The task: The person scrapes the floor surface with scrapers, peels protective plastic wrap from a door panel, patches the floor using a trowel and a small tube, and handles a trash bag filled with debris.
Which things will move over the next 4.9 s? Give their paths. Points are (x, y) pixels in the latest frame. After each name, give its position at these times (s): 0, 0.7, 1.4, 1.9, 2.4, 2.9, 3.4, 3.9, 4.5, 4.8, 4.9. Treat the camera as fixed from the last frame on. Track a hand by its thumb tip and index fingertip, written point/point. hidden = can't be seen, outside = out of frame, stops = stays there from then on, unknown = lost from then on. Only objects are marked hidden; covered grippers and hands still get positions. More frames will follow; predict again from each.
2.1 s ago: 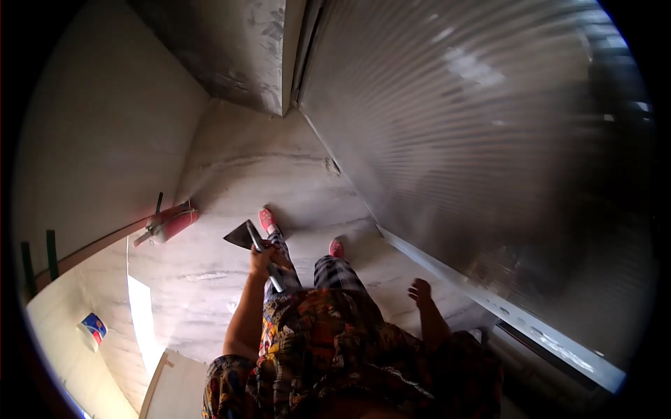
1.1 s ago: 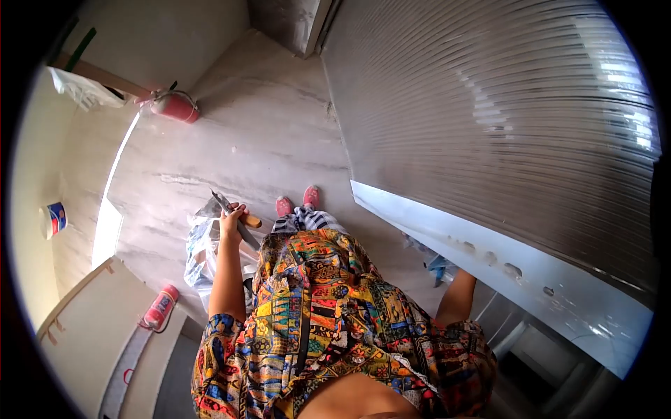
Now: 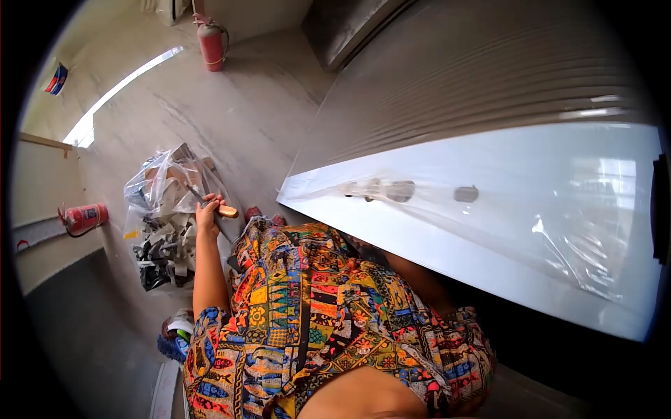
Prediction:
wide putty knife with wooden handle: (210, 204) (225, 204) (203, 226) (218, 219) (233, 198) (278, 167) (307, 173) (309, 168) (303, 144) (303, 120) (303, 105)
scraper with gray tube handle: (210, 213) (227, 220) (211, 237) (227, 231) (249, 214) (284, 205) (305, 214) (326, 192) (384, 149) (354, 143) (340, 147)
plastic-wrapped dark door: (482, 152) (395, 79) (238, 58) (144, 88) (140, 102) (282, 50) stops
left hand: (218, 201)/(211, 196) (223, 196)/(217, 191) (210, 221)/(203, 215) (226, 214)/(218, 209) (255, 197)/(252, 193) (291, 188)/(291, 184) (311, 185)/(314, 194) (310, 175)/(321, 173) (301, 155)/(299, 155) (298, 136)/(298, 135) (296, 124)/(297, 122)
right hand: (365, 229)/(365, 236) (281, 203)/(278, 196) (264, 152)/(261, 128) (245, 90)/(244, 62) (239, 99)/(237, 78) (292, 197)/(291, 182) (315, 206)/(320, 200) (322, 193)/(323, 182) (374, 152)/(374, 151) (346, 149)/(347, 150) (331, 156)/(332, 157)

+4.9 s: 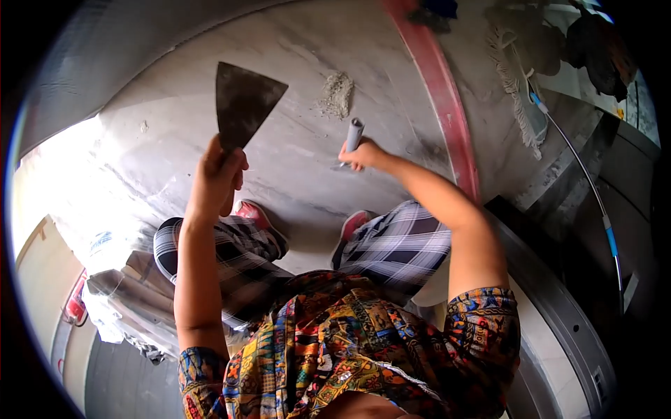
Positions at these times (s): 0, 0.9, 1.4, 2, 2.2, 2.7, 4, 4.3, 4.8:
wide putty knife with wooden handle: (244, 107) (210, 96) (214, 93) (218, 94) (224, 92) (305, 136) (324, 134) (327, 126) (329, 114)
scraper with gray tube handle: (353, 139) (320, 93) (353, 142) (367, 145) (352, 119) (372, 101) (373, 77) (368, 102) (353, 120)
left hand: (240, 151)/(243, 145) (212, 136)/(218, 124) (214, 135)/(219, 128) (219, 137)/(224, 130) (223, 133)/(228, 126) (301, 156)/(301, 156) (317, 151)/(319, 154) (318, 143)/(321, 146) (324, 128)/(327, 131)
right hand: (340, 158)/(343, 157) (301, 99)/(303, 102) (351, 157)/(353, 155) (365, 154)/(368, 150) (352, 129)/(356, 124) (365, 108)/(367, 104) (363, 75)/(358, 71) (360, 95)/(357, 90) (346, 110)/(346, 106)

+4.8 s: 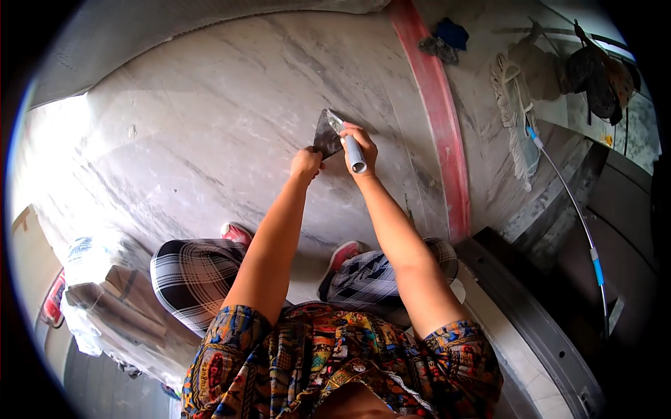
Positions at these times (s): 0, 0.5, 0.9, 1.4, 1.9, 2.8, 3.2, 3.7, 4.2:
wide putty knife with wooden handle: (326, 138) (326, 141) (288, 123) (94, 143) (84, 320) (137, 383) (133, 392) (138, 384) (61, 334)
scraper with gray tube handle: (352, 150) (358, 153) (406, 148) (370, 152) (329, 158) (339, 169) (336, 169) (335, 163) (355, 157)
small pile of gray plaster debris: (335, 123) (324, 136) (259, 136) (27, 224) (76, 369) hidden hidden hidden hidden
left hand: (319, 153)/(322, 156) (319, 157)/(319, 160) (275, 145)/(275, 154) (101, 176)/(105, 188) (102, 330)/(108, 335) (142, 377)/(142, 375) (140, 384)/(134, 385) (144, 376)/(140, 376) (92, 351)/(90, 343)
right hand: (346, 138)/(346, 134) (347, 142)/(349, 135) (388, 144)/(392, 136) (355, 158)/(357, 147) (320, 172)/(317, 164) (335, 181)/(334, 175) (333, 181)/(335, 172) (332, 177)/(335, 169) (334, 159)/(340, 160)

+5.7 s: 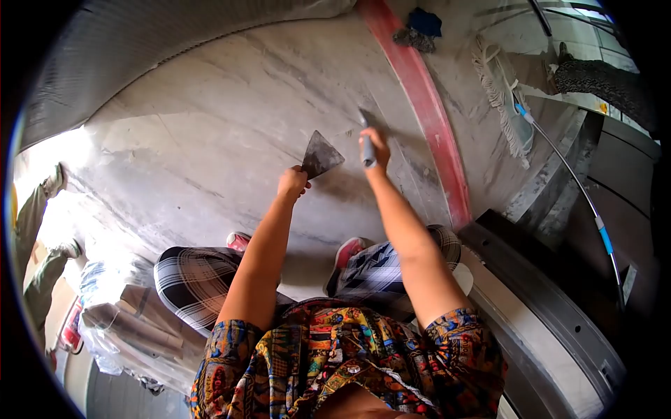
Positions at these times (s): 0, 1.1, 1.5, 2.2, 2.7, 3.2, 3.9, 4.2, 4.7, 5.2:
wide putty knife with wooden handle: (319, 158) (315, 158) (314, 160) (311, 159) (272, 138) (126, 271) (158, 413) (166, 418) outside outside
scraper with gray tube handle: (367, 145) (341, 174) (374, 151) (369, 168) (379, 171) (374, 264) outside outside outside outside
left hand: (303, 174)/(307, 176) (303, 174)/(307, 175) (298, 177)/(302, 178) (298, 176)/(300, 180) (267, 164)/(270, 164) (154, 300)/(157, 302) (162, 412)/(164, 415) (166, 417)/outside outside outside
right hand: (364, 138)/(365, 133) (334, 165)/(335, 160) (370, 144)/(373, 140) (356, 156)/(360, 151) (358, 166)/(364, 156) (334, 266)/(326, 255) outside outside outside outside

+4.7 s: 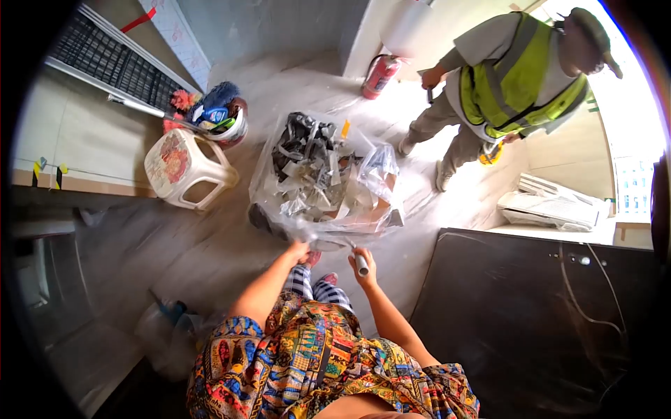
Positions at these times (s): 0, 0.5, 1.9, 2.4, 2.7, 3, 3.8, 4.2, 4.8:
wide putty knife with wooden handle: (302, 231) (251, 269) (236, 238) (255, 233) (233, 219) (213, 188) (203, 158) (218, 146) (217, 142)
scraper with gray tube handle: (359, 261) (390, 319) (302, 255) (258, 251) (239, 232) (219, 203) (207, 163) (223, 149) (224, 148)
left hand: (308, 244)/(307, 244) (254, 278)/(257, 279) (242, 253)/(239, 250) (259, 239)/(260, 246) (242, 217)/(245, 224) (219, 191)/(226, 199) (207, 158)/(215, 160) (221, 146)/(226, 149) (221, 143)/(224, 146)
right hand: (351, 258)/(356, 252) (382, 320)/(386, 319) (294, 256)/(298, 256) (246, 262)/(252, 247) (228, 244)/(233, 223) (209, 212)/(219, 199) (199, 165)/(206, 158) (218, 148)/(223, 145) (221, 145)/(224, 142)

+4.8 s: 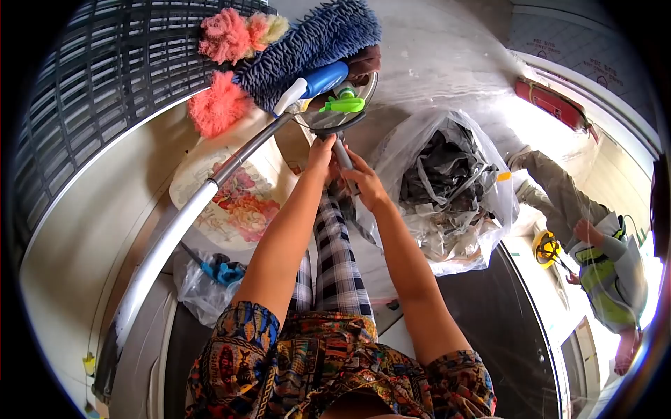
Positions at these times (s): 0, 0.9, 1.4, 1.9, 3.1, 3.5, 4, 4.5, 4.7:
scraper with gray tube handle: (342, 156) (328, 126) (346, 127) (346, 127) hidden hidden hidden hidden hidden
clear trash bag full of debris: (446, 191) (446, 191) (446, 191) (446, 191) (438, 211) (437, 200) (430, 197) (446, 205) (451, 217)
left hand: (333, 133)/(335, 135) (322, 139)/(333, 136) (336, 231)/(337, 227) (315, 266)/(312, 261) (399, 258)/(399, 242) (390, 253)/(390, 250) (385, 249)/(386, 252) (447, 269)/(449, 260) (464, 286)/(464, 271)
right hand: (346, 172)/(346, 149) (336, 127)/(343, 124) (371, 244)/(372, 238) (394, 275)/(394, 272) (414, 325)/(414, 323) (467, 266)/(472, 261) (507, 247)/(507, 246) (517, 266)/(514, 270) (533, 286)/(534, 283)

